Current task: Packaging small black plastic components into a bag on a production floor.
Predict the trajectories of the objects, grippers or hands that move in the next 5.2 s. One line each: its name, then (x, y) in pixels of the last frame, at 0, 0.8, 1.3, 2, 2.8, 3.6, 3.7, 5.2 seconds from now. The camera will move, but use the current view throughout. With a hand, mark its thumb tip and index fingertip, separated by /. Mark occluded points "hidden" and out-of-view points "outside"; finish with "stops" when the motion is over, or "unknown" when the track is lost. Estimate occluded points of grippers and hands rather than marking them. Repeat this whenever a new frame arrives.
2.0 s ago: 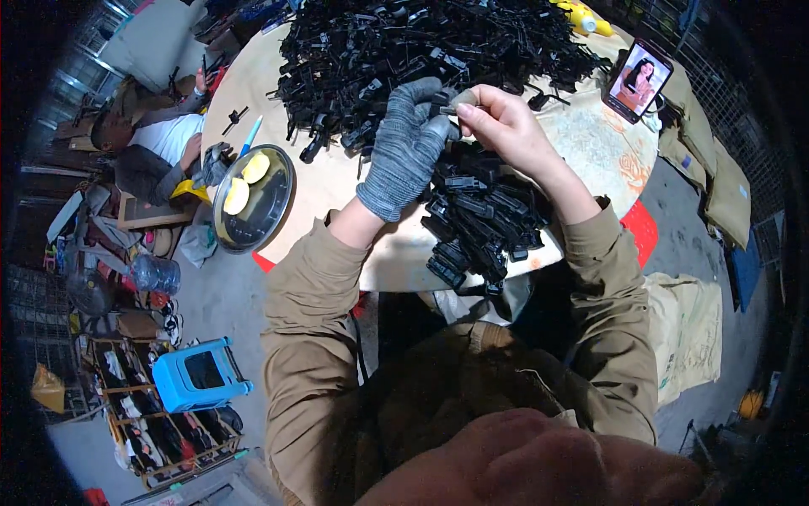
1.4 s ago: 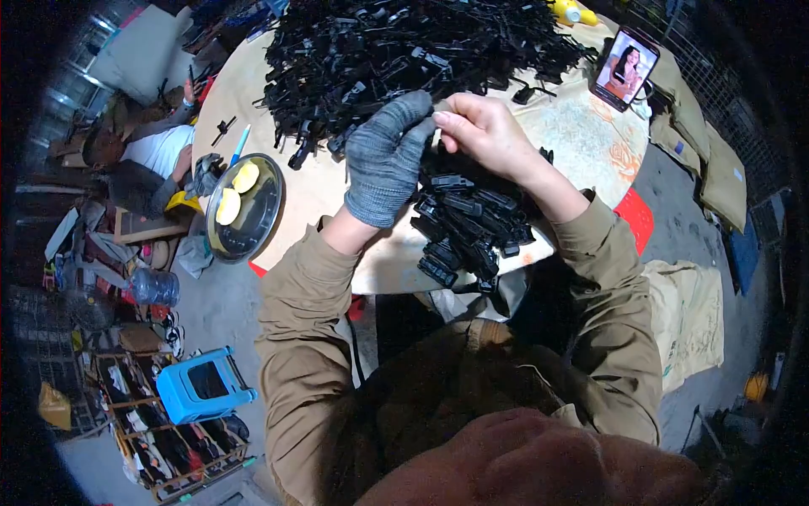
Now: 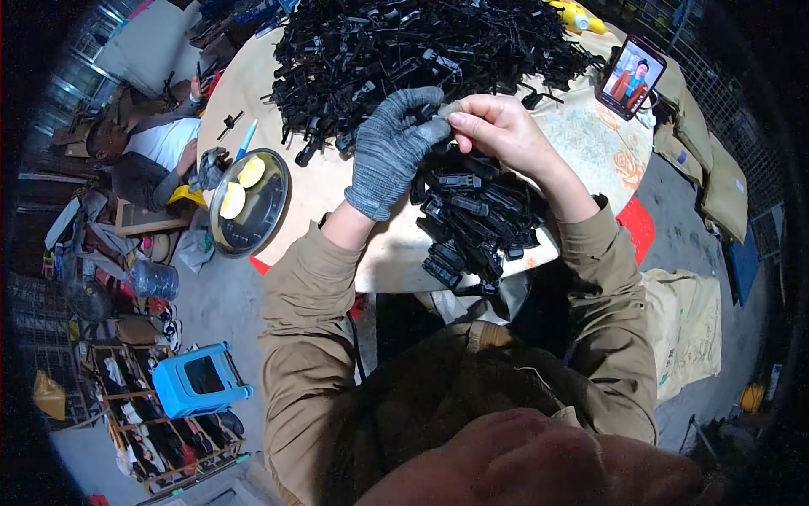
small blue-handled trimming knife: hidden hidden (503, 375) (516, 373) (498, 370) (501, 394) (503, 396) hidden
black plastic clip: (436, 114) (457, 105) (420, 116) (427, 119) (428, 121) (435, 126) (435, 126) (450, 120)
left hand: (445, 126)/(437, 96) (442, 119)/(438, 96) (432, 124)/(433, 97) (439, 130)/(440, 104) (443, 130)/(441, 103) (444, 136)/(450, 104) (445, 138)/(452, 105) (458, 144)/(452, 80)
right hand: (453, 118)/(452, 136) (480, 108)/(471, 109) (555, 450)/(563, 434) (542, 450)/(556, 431) (534, 451)/(548, 430) (534, 454)/(551, 431) (538, 457)/(554, 433) (447, 129)/(455, 133)

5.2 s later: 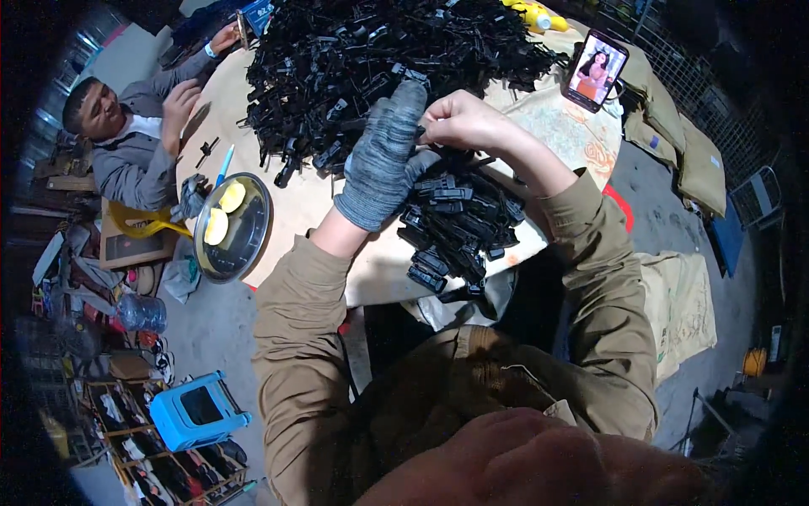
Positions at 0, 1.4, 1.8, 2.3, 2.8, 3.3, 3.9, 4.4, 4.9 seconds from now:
black plastic clip: (421, 130) (404, 122) (428, 110) (414, 127) (408, 122) (421, 125) hidden hidden hidden
black plastic clip: hidden hidden hidden hidden hidden hidden (393, 93) (423, 134) (407, 120)
left hand: (430, 152)/(421, 92) (425, 129)/(408, 106) (416, 130)/(396, 89) (419, 145)/(421, 134) (414, 132)/(404, 108) (410, 137)/(402, 97) (390, 124)/(397, 110) (417, 137)/(426, 125) (414, 131)/(403, 107)
right hand: (419, 139)/(427, 142) (421, 121)/(418, 124) (441, 103)/(435, 96) (431, 122)/(419, 116) (422, 125)/(424, 137) (442, 108)/(436, 104) (442, 103)/(441, 95) (430, 123)/(416, 106) (427, 123)/(423, 125)

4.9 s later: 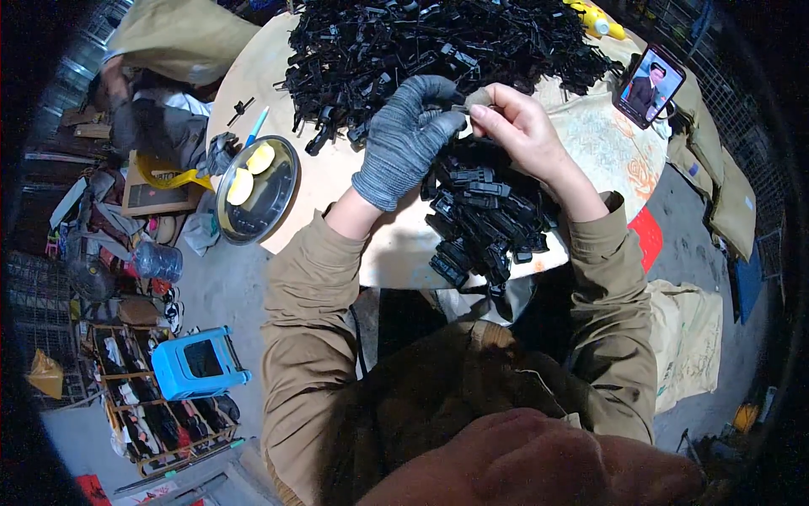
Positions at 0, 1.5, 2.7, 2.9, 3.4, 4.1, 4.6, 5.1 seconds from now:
small blue-handled trimming knife: hidden hidden hidden (494, 91) (463, 118) hidden hidden hidden
black plastic clip: hidden hidden hidden hidden (429, 96) (452, 104) (454, 109) (458, 79)
left hand: (459, 117)/(450, 91) (467, 122)/(458, 88) (388, 140)/(395, 118) (385, 132)/(385, 127) (441, 97)/(424, 66) (466, 116)/(460, 85) (469, 120)/(466, 89) (458, 97)/(452, 67)
right hand: (474, 111)/(469, 113) (474, 108)/(470, 111) (501, 88)/(503, 81) (485, 96)/(486, 89) (461, 133)/(459, 108) (475, 100)/(470, 111) (469, 113)/(470, 128) (503, 88)/(500, 81)

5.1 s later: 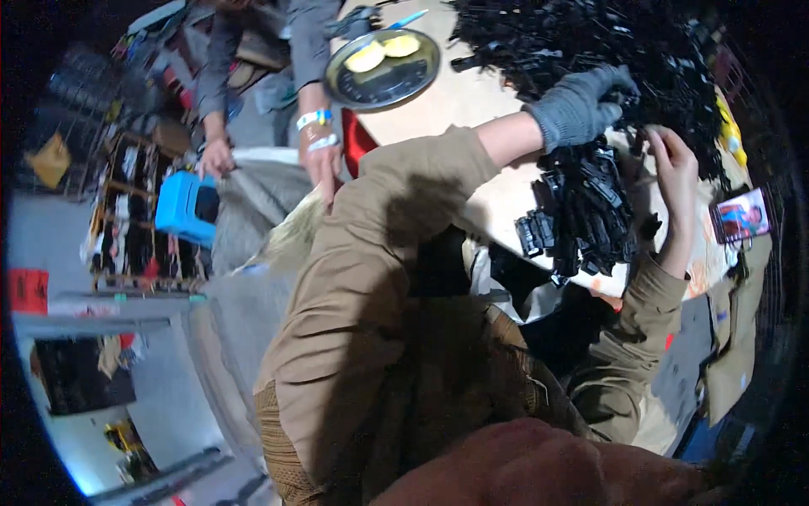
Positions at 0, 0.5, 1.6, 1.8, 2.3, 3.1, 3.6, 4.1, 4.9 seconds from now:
small blue-handled trimming knife: hidden hidden (535, 314) (521, 316) (514, 279) hidden hidden hidden hidden
black plastic clip: (624, 99) (640, 148) (491, 311) (497, 311) (506, 266) hidden hidden hidden hidden
left hand: (618, 111)/(625, 86) (602, 161)/(627, 121) (461, 335)/(494, 306) (470, 330)/(492, 314) (502, 285)/(518, 247) (540, 205)/(551, 161) (283, 222)/(267, 204) (268, 241)/(256, 226) (234, 237)/(218, 227)
right hand: (648, 131)/(647, 124) (644, 155)/(648, 136) (499, 316)/(516, 294) (494, 320)/(507, 297) (519, 289)/(522, 282) (661, 208)/(665, 207) (374, 237)/(361, 215) (304, 228)/(295, 224) (316, 211)/(317, 208)

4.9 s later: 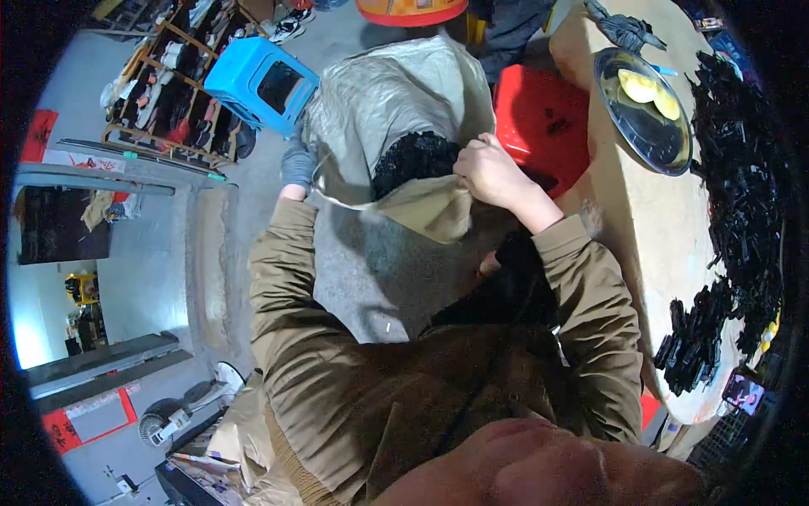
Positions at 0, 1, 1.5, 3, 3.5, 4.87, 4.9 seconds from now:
tan woven sack: (398, 137) (401, 153) (402, 167) (412, 136) (393, 136) (415, 181) (416, 182)
left hand: (314, 146)/(296, 124) (319, 119)/(319, 108) (306, 112)/(308, 108) (335, 90)/(336, 72) (363, 145)/(376, 141) (355, 190)/(372, 182) (356, 190)/(375, 180)
right hand: (464, 179)/(468, 177) (477, 168)/(482, 163) (506, 150)/(507, 118) (490, 79)/(490, 63) (440, 123)/(432, 78) (466, 110)/(448, 83) (466, 111)/(450, 84)

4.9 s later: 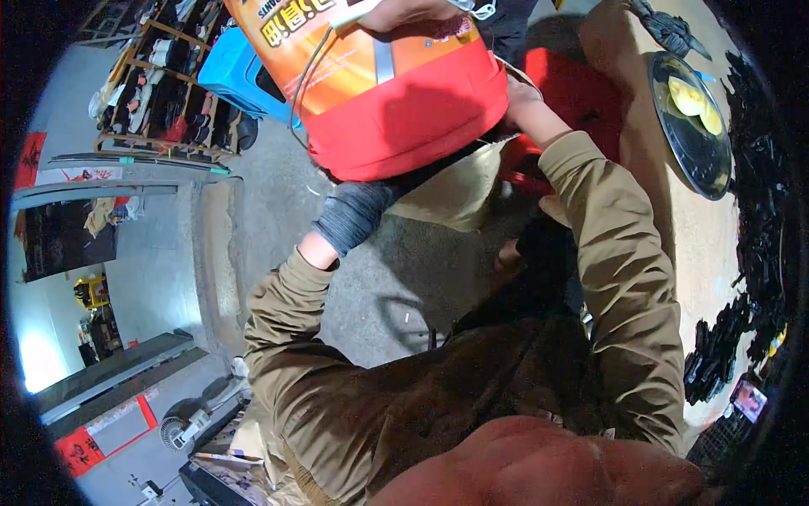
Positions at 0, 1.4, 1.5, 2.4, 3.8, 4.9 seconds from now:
tan woven sack: (449, 187) (430, 150) (446, 152) (478, 138) (482, 163) (488, 187)
left hand: (381, 194)/(402, 183) (327, 140)/(334, 141) (336, 137)/(344, 142) (389, 75)/(384, 77) (412, 186)/(395, 167) (442, 255)/(451, 233)
right hand: (495, 102)/(476, 71) (503, 207)/(509, 206) (501, 207)/(510, 207) (503, 240)/(518, 244) (611, 397)/(622, 388) (669, 452)/(679, 440)

